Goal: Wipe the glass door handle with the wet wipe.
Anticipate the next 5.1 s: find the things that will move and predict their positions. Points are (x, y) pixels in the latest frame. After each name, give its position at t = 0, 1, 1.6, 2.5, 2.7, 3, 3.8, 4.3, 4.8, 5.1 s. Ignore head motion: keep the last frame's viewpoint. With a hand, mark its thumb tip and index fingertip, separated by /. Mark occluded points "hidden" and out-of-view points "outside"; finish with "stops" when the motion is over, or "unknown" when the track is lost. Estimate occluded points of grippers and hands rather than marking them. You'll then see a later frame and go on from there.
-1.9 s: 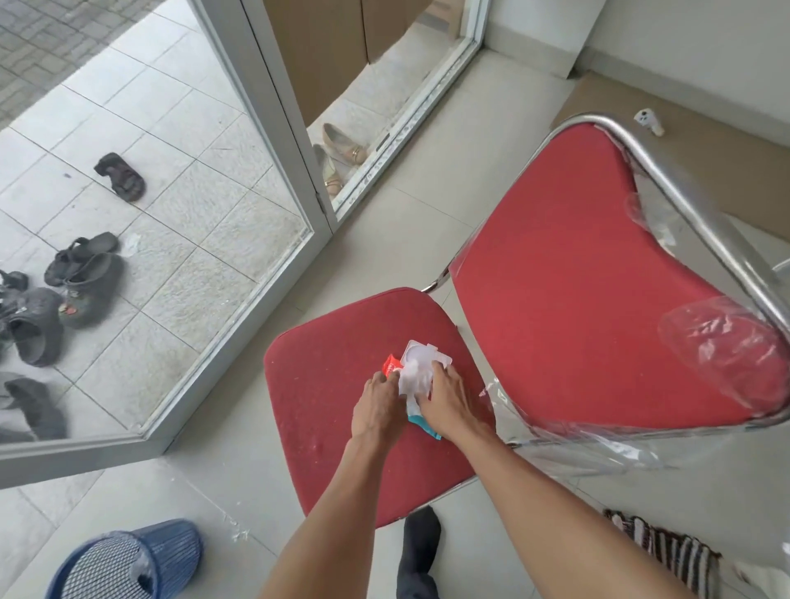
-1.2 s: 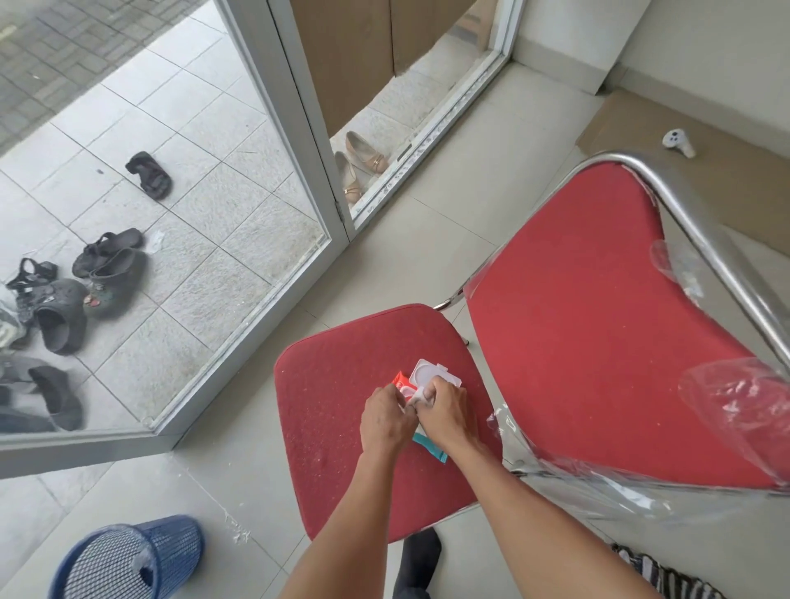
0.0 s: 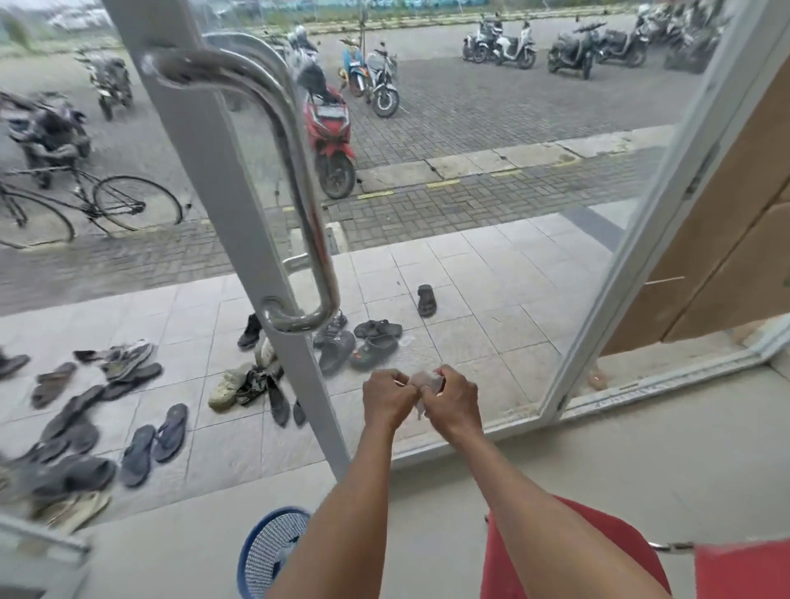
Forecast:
white wet wipe: (425, 384) (165, 57) outside (128, 28) (102, 31) (122, 39) (98, 22) hidden hidden hidden
left hand: (416, 393)/(419, 393) (161, 99)/(163, 85) (92, 32)/(73, 12) (105, 65)/(115, 52) (121, 66)/(124, 55) (94, 113)/(107, 86) (137, 122)/(134, 101) (164, 111)/(138, 103) (163, 122)/(142, 112) (163, 116)/(143, 110)
right hand: (426, 385)/(431, 388) (172, 71)/(201, 63) outside outside outside/(140, 22) (146, 70)/(159, 69) (94, 31)/(123, 6) (157, 88)/(164, 75) (165, 62)/(185, 70) (145, 89)/(159, 82)

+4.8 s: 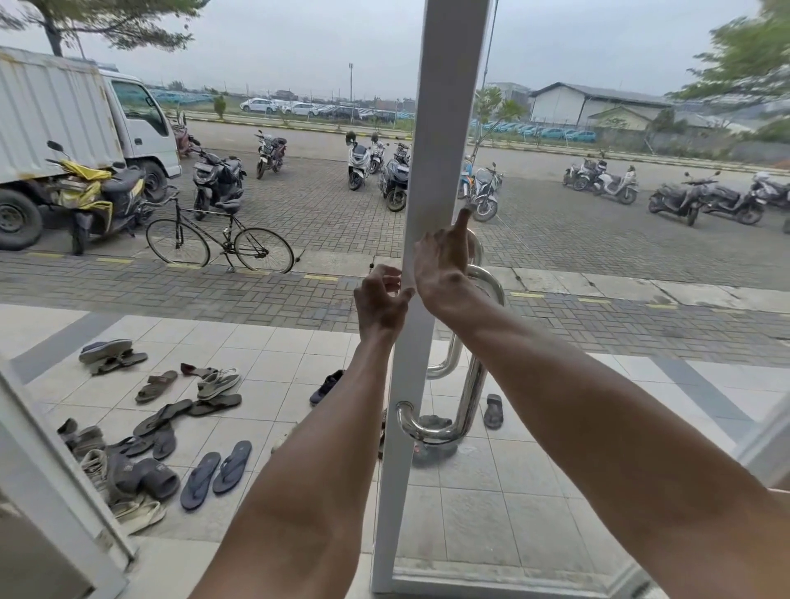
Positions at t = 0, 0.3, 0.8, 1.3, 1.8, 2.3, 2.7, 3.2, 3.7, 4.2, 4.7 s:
white wet wipe: hidden hidden hidden hidden (422, 254) (425, 259) (439, 265) (449, 267) (461, 271) (477, 276) (478, 278)
left hand: (410, 286)/(398, 276) (412, 282)/(398, 275) (409, 278)/(399, 276) (408, 284)/(401, 278) (407, 285)/(401, 282) (408, 286)/(402, 282) (410, 287)/(402, 281) (413, 289)/(400, 286) (430, 296)/(410, 253) (430, 289)/(422, 246) (448, 278)/(446, 251)
right hand: (435, 261)/(448, 271) (416, 272)/(426, 270) (417, 276)/(427, 270) (435, 264)/(434, 274) (444, 262)/(431, 266) (446, 268)/(448, 275) (451, 280)/(457, 280) (457, 278)/(465, 283) (469, 278)/(471, 285) (481, 284)/(478, 292) (482, 290)/(481, 293)

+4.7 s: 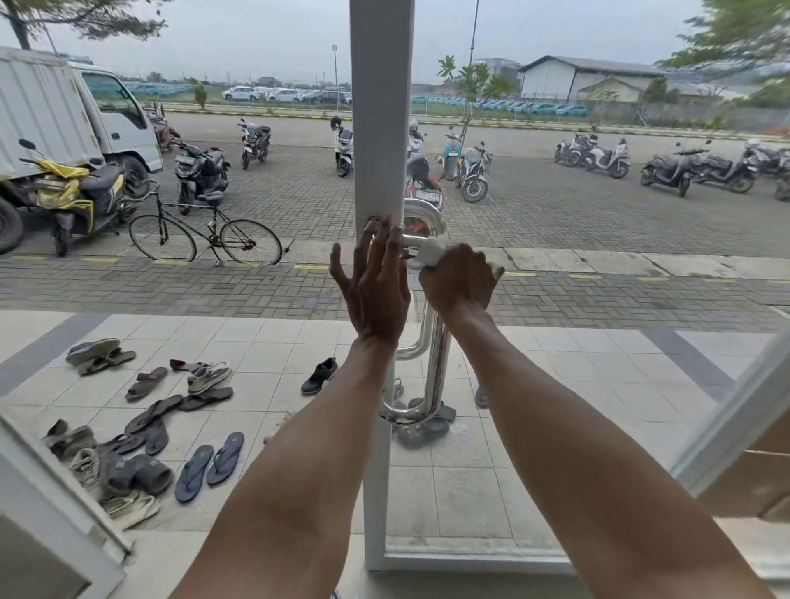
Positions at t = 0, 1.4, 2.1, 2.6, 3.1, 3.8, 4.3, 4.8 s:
white wet wipe: (431, 252) (446, 284) (445, 281) (443, 335) (448, 275) (447, 290) (436, 372) (441, 336)
left hand: (398, 253)/(393, 225) (391, 269)/(391, 225) (391, 268)/(391, 226) (385, 270)/(389, 225) (390, 265)/(390, 227) (389, 268)/(388, 228) (385, 321)/(378, 285) (385, 324)/(376, 293)
right hand: (434, 264)/(436, 267) (417, 275)/(441, 283) (413, 271)/(445, 276) (418, 338)/(424, 350) (435, 279)/(433, 290) (431, 287)/(430, 299) (422, 367)/(424, 376) (426, 331)/(427, 345)

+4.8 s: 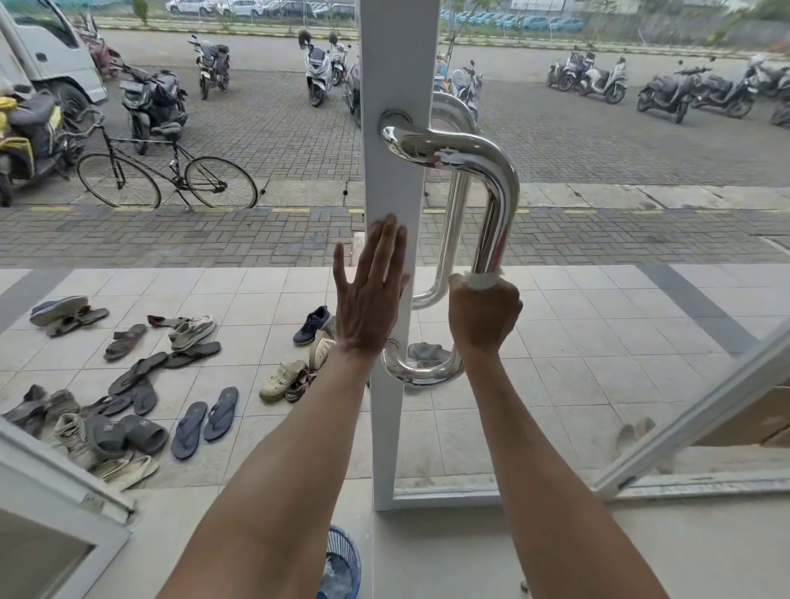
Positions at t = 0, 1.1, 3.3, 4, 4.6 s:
white wet wipe: (480, 282) (458, 361) (379, 358) hidden hidden
left hand: (403, 268)/(392, 227) (403, 270)/(389, 229) (382, 305)/(383, 268) (384, 309)/(387, 274) (384, 311)/(389, 275)
right hand: (460, 275)/(463, 294) (427, 348)/(434, 358) (362, 354)/(345, 355) (364, 357)/(381, 373) (390, 361)/(388, 358)

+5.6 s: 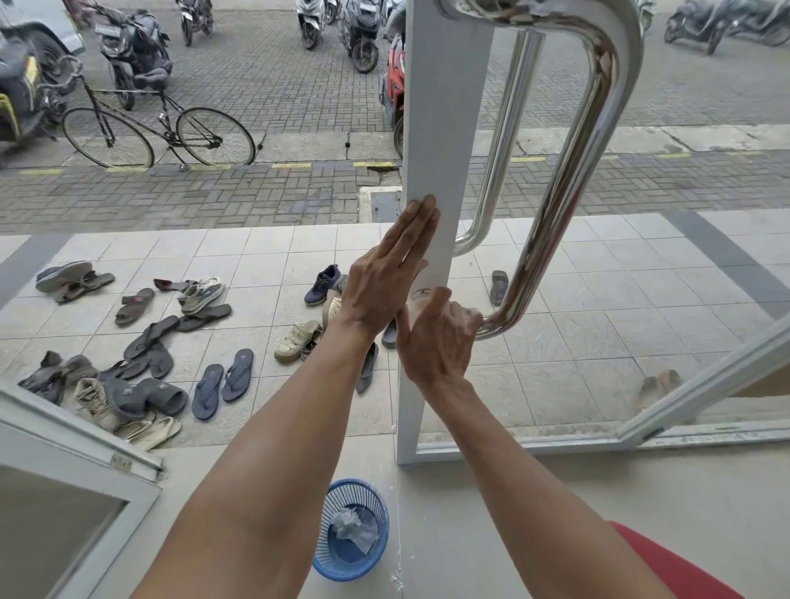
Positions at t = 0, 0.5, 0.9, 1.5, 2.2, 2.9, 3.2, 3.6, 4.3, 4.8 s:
white wet wipe: (416, 304) (419, 299) (421, 295) (411, 300) (418, 313) (424, 326) (446, 308) (446, 309) (419, 321) (414, 283)
left hand: (422, 261)/(431, 209) (420, 260)/(431, 209) (418, 261)/(430, 211) (416, 261)/(429, 213) (414, 262)/(425, 209) (410, 266)/(428, 213) (407, 265)/(427, 212) (407, 266)/(426, 214) (406, 268)/(427, 213) (398, 267)/(427, 212)
right hand: (399, 296)/(429, 304) (420, 293)/(440, 293) (431, 287)/(453, 291) (418, 287)/(434, 293) (422, 313)/(416, 306) (425, 320)/(425, 313) (449, 309)/(441, 305) (445, 310)/(435, 305) (436, 335)/(432, 332) (428, 321)/(417, 312)

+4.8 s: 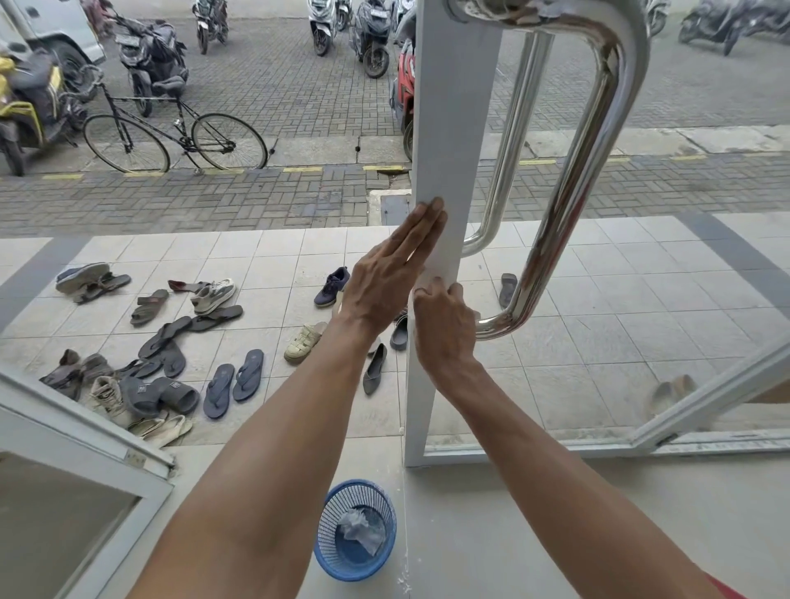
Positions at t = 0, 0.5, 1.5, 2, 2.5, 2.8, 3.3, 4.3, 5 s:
white wet wipe: (423, 282) hidden hidden hidden hidden hidden (574, 242) (533, 305) hidden
left hand: (407, 266)/(436, 211) (407, 267)/(436, 211) (402, 274)/(436, 211) (402, 275)/(436, 213) (400, 271)/(435, 215) (401, 284)/(439, 222) (426, 299)/(470, 242) (433, 276)/(453, 212) (455, 254)/(460, 199)
right hand: (437, 319)/(426, 310) (436, 326)/(434, 324) (429, 299)/(430, 306) (435, 305)/(436, 301) (472, 321)/(475, 307) (513, 315)/(493, 292) (612, 241)/(599, 182) (499, 283)/(508, 309) (515, 294)/(523, 303)

